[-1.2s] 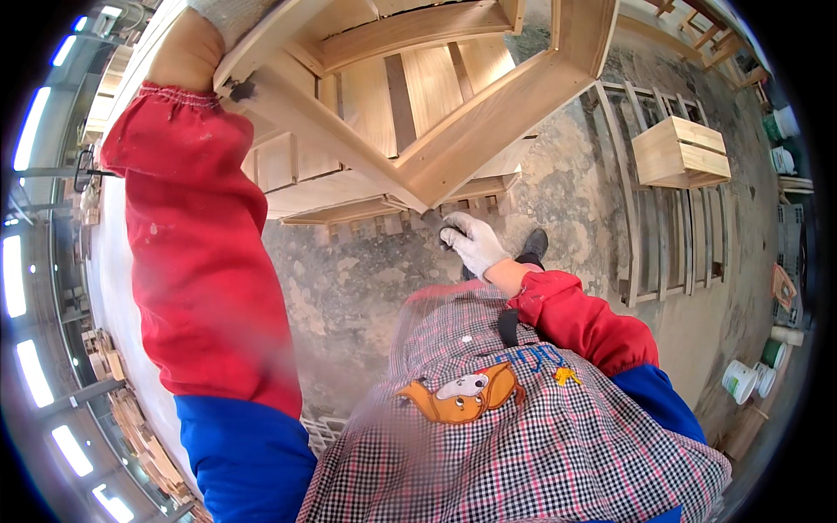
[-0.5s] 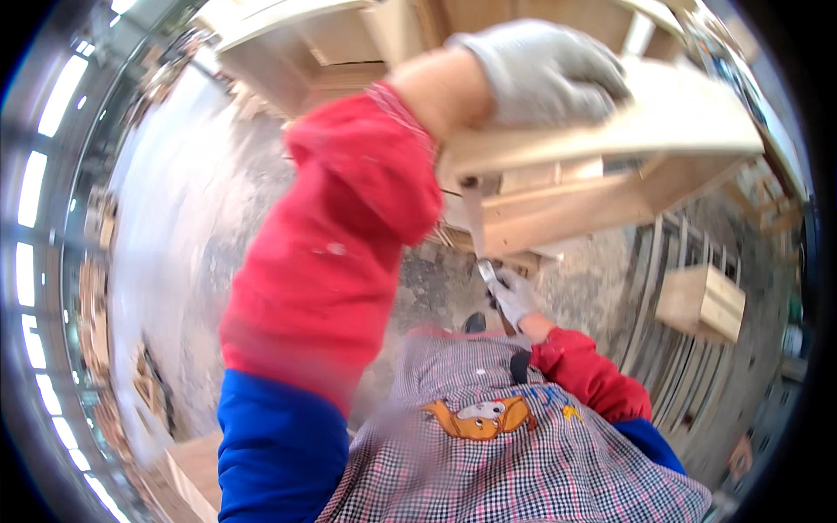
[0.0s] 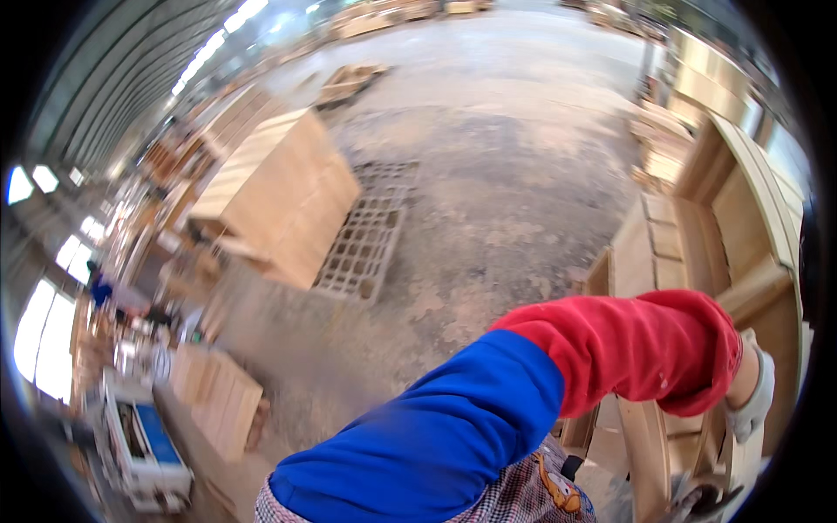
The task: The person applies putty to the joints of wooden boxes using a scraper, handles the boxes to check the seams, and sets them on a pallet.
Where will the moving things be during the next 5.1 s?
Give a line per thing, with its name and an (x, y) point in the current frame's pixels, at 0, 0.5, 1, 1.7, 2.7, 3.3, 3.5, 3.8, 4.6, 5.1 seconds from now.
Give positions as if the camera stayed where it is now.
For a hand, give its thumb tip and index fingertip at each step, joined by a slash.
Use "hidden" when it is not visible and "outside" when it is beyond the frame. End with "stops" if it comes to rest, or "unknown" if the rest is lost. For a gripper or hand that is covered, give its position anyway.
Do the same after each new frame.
open wooden box frame: (693, 451) (693, 387) (693, 387) hidden hidden hidden hidden hidden hidden hidden
putty scraper with wooden handle: (709, 506) hidden hidden (413, 329) (223, 267) (191, 261) (189, 260) (181, 262) stops
left hand: (737, 437)/(743, 428) (624, 407)/(623, 397) (517, 398)/(517, 390) (324, 353)/(329, 345) (238, 367)/(241, 372) (228, 358)/(233, 363) (220, 360)/(224, 365) (181, 318)/(183, 321) (176, 305)/(180, 310) (169, 301)/(173, 305)
right hand: (687, 424)/(697, 417) (641, 335)/(646, 328) (602, 321)/(607, 319) (403, 295)/(407, 303) (217, 275)/(218, 277) (187, 263)/(189, 265) (186, 263)/(187, 264) (178, 264)/(179, 265) stops

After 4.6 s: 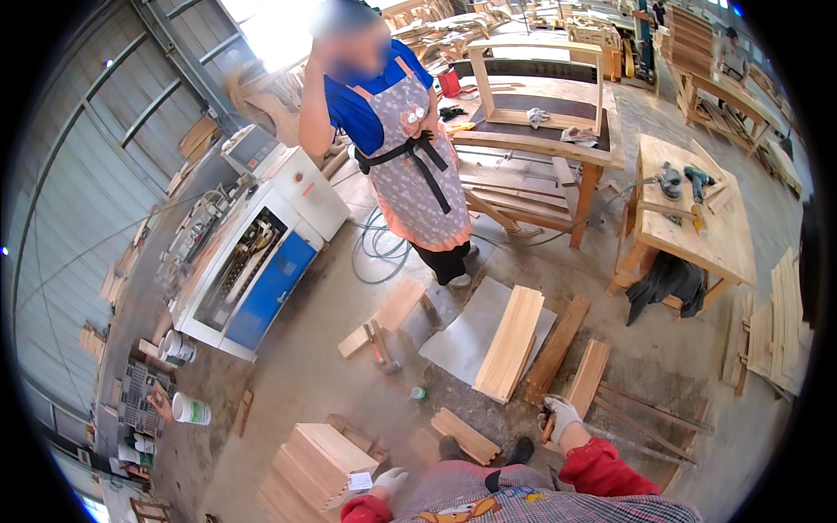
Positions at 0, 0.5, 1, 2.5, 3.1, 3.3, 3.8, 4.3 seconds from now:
putty scraper with wooden handle: (549, 422) (540, 428) (546, 441) (548, 455) (539, 457) (535, 455) (495, 503) hidden
left hand: (407, 474)/(406, 470) (417, 441)/(418, 437) (378, 482)/(377, 484) (382, 511)/(379, 511) outside outside outside outside
right hand: (546, 401)/(548, 397) (537, 406)/(540, 403) (547, 415)/(549, 412) (550, 437)/(551, 435) (532, 437)/(533, 435) (527, 436)/(529, 433) (476, 489)/(476, 485) (441, 511)/(442, 506)

